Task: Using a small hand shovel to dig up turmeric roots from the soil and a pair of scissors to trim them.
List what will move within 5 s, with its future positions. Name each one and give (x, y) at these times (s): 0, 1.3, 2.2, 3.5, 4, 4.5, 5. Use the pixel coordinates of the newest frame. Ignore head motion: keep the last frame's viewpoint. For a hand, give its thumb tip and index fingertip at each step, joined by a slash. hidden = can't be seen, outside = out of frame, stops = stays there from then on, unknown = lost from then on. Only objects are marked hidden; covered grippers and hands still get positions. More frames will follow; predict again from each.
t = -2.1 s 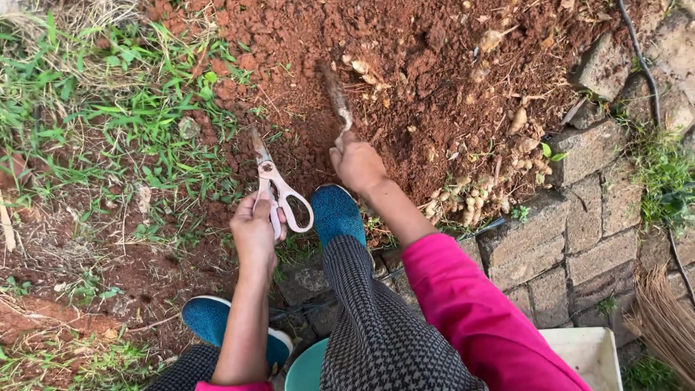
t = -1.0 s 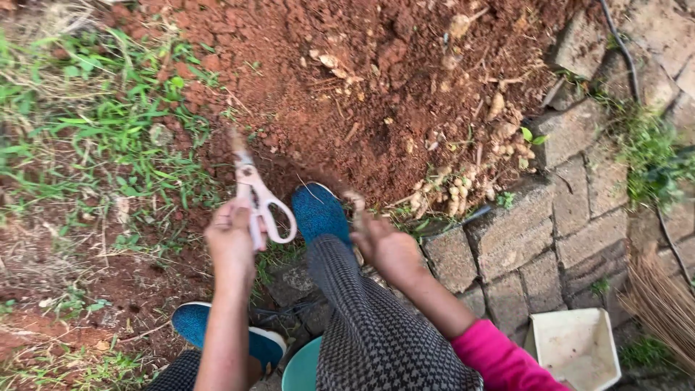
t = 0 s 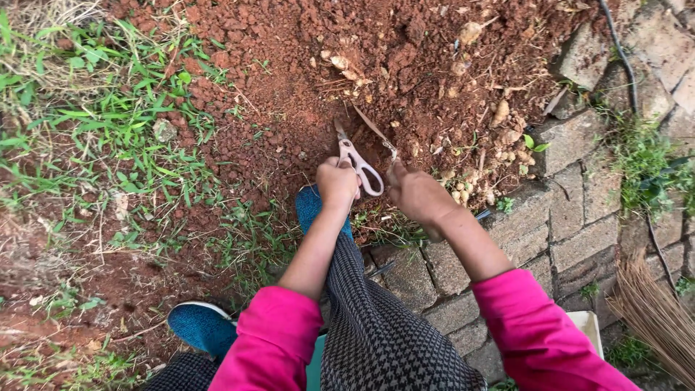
pink-handled scissors: (352, 159) (352, 171) (360, 176) (348, 163) (351, 123) (344, 128) (316, 126)
small hand shovel with wooden handle: (387, 144) (473, 135) stops
left hand: (346, 159)/(351, 164) (349, 178)/(356, 180) (355, 183)/(364, 186) (344, 168)/(353, 173) (343, 156)/(349, 143) (329, 136)/(339, 136) (313, 152)/(307, 135)
right hand: (389, 186)/(395, 161) (361, 171)/(357, 178) (368, 170)/(372, 184) (357, 158)/(356, 176) (358, 137)/(356, 155) (350, 126)/(352, 144) (325, 130)/(319, 142)

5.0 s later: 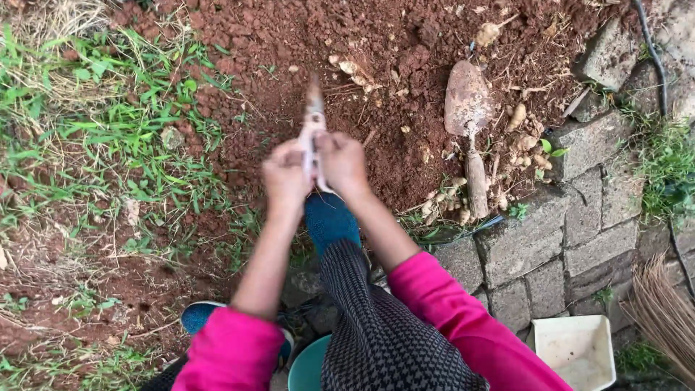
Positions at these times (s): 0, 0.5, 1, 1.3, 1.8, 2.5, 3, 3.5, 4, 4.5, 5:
pink-handled scissors: (313, 133) (228, 122) (293, 86) (268, 96) (275, 198) (223, 183) (233, 182) (216, 190) (214, 191) (268, 202) (332, 168)
small hand shovel with wooden handle: (470, 134) (470, 134) (470, 134) (470, 134) (469, 131) (305, 170) (325, 130) (382, 155) (352, 151) (444, 131) (470, 96)
left hand: (311, 159)/(305, 142) (227, 152)/(232, 144) (270, 85)/(282, 90) (234, 114)/(247, 105) (263, 211)/(261, 204) (216, 200)/(218, 193) (223, 203)/(226, 196) (210, 211)/(214, 203) (209, 214)/(212, 206) (257, 215)/(260, 209) (324, 177)/(323, 175)
right hand: (322, 137)/(316, 148) (250, 128)/(249, 140) (302, 81)/(293, 99) (279, 106)/(282, 100) (471, 180)/(490, 173) (337, 209)/(339, 185) (344, 177)/(346, 151) (394, 201)/(398, 171) (361, 206)/(371, 187) (450, 183)/(452, 152) (491, 152)/(495, 110)

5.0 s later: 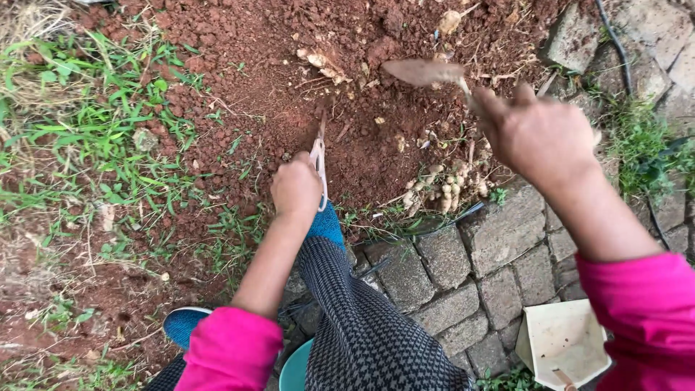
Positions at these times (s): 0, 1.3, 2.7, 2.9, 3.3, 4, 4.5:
pink-handled scissors: (318, 157) (290, 185) (327, 182) (314, 169) (319, 173) (363, 181) (361, 190)
small hand shovel with wooden handle: (451, 76) (420, 125) (484, 167) (439, 134) (405, 180) (442, 145) (470, 168)
left hand: (310, 167)/(309, 165) (284, 196)/(280, 194) (315, 188)/(313, 181) (297, 181)/(297, 170) (302, 185)/(301, 174) (351, 186)/(350, 179) (348, 195)/(347, 189)
right hand: (474, 133)/(477, 92) (457, 163)/(438, 136) (473, 212)/(483, 188) (416, 176)/(425, 167) (412, 222)/(424, 219) (431, 184)/(444, 187) (459, 208)/(474, 185)

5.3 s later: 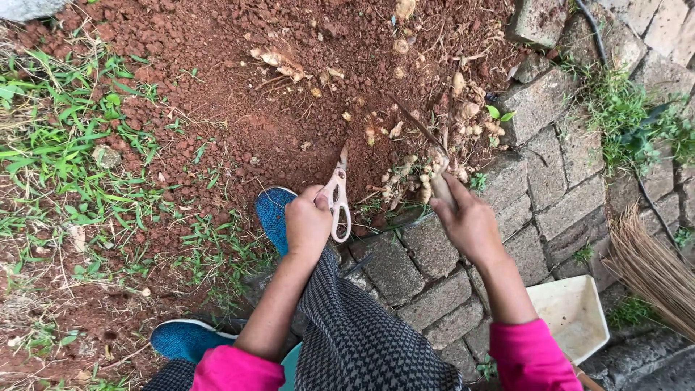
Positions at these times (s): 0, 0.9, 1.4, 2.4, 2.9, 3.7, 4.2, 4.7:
pink-handled scissors: (338, 189) (360, 193) (362, 188) (356, 198) (340, 158) (355, 174) (330, 157) (358, 196)
small hand shovel with wooden handle: (438, 152) (457, 103) stops
left hand: (323, 196)/(324, 187) (347, 199)/(359, 204) (351, 196)/(364, 202) (340, 204)/(350, 213) (331, 157)/(338, 166) (345, 177)/(355, 185) (318, 174)/(327, 173) (347, 200)/(357, 208)
right hand: (431, 199)/(445, 172) (377, 186)/(358, 195) (370, 186)/(362, 192) (366, 196)/(354, 203) (347, 150)/(342, 159) (362, 168)/(364, 183) (341, 163)/(338, 173) (367, 195)/(358, 198)

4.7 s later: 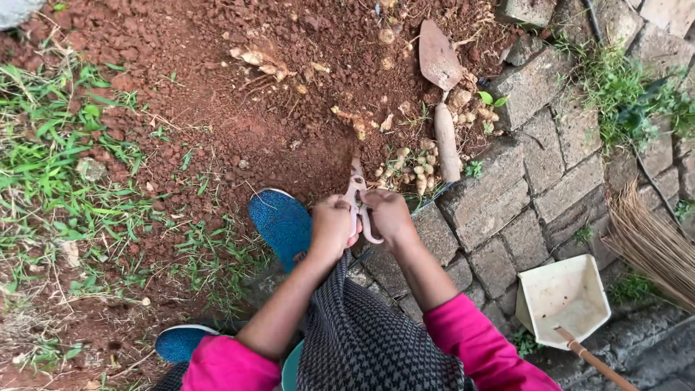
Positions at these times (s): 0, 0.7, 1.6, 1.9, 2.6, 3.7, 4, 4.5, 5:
pink-handled scissors: (356, 195) (369, 184) (355, 174) (357, 171) (349, 158) (349, 131) (355, 171) (305, 188) (258, 209)
left hand: (346, 199)/(356, 207) (357, 183)/(364, 184) (344, 174)/(353, 182) (345, 174)/(354, 174) (338, 155)/(346, 159) (334, 135)/(344, 137) (344, 180)/(352, 178) (292, 199)/(300, 194) (242, 222)/(255, 214)
right hand: (365, 194)/(356, 197) (374, 176)/(367, 182) (358, 162)/(356, 172) (361, 164)/(358, 174) (355, 144)/(358, 155) (364, 130)/(353, 135) (366, 166)/(356, 171) (350, 95)/(359, 72) (450, 32)/(450, 37)

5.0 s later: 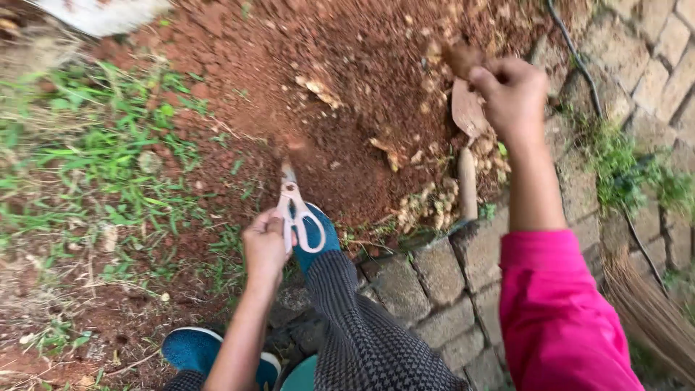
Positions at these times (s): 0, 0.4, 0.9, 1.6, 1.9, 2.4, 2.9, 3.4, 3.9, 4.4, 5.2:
pink-handled scissors: (291, 204) (306, 194) (289, 203) (286, 212) (289, 214) (292, 207) (360, 186) (355, 134) (343, 184) (362, 151) (267, 198)
small hand shovel with wooden handle: (468, 141) (468, 141) (468, 141) (468, 141) (468, 141) (468, 141) (468, 141) (468, 141) (468, 141) (468, 141) (388, 168)
soil-covered turmeric root: (464, 59) (389, 77) (378, 127) (365, 188) outside hidden hidden hidden hidden hidden hidden
left hand: (276, 213)/(287, 208) (292, 200)/(302, 195) (273, 210)/(282, 206) (272, 220)/(283, 215) (275, 223)/(284, 217) (285, 216)/(292, 210) (349, 190)/(356, 190) (334, 140)/(346, 139) (335, 187)/(343, 189) (346, 188)/(349, 181) (260, 207)/(266, 203)
right hand: (474, 74)/(474, 78) (416, 68)/(421, 68) unknown

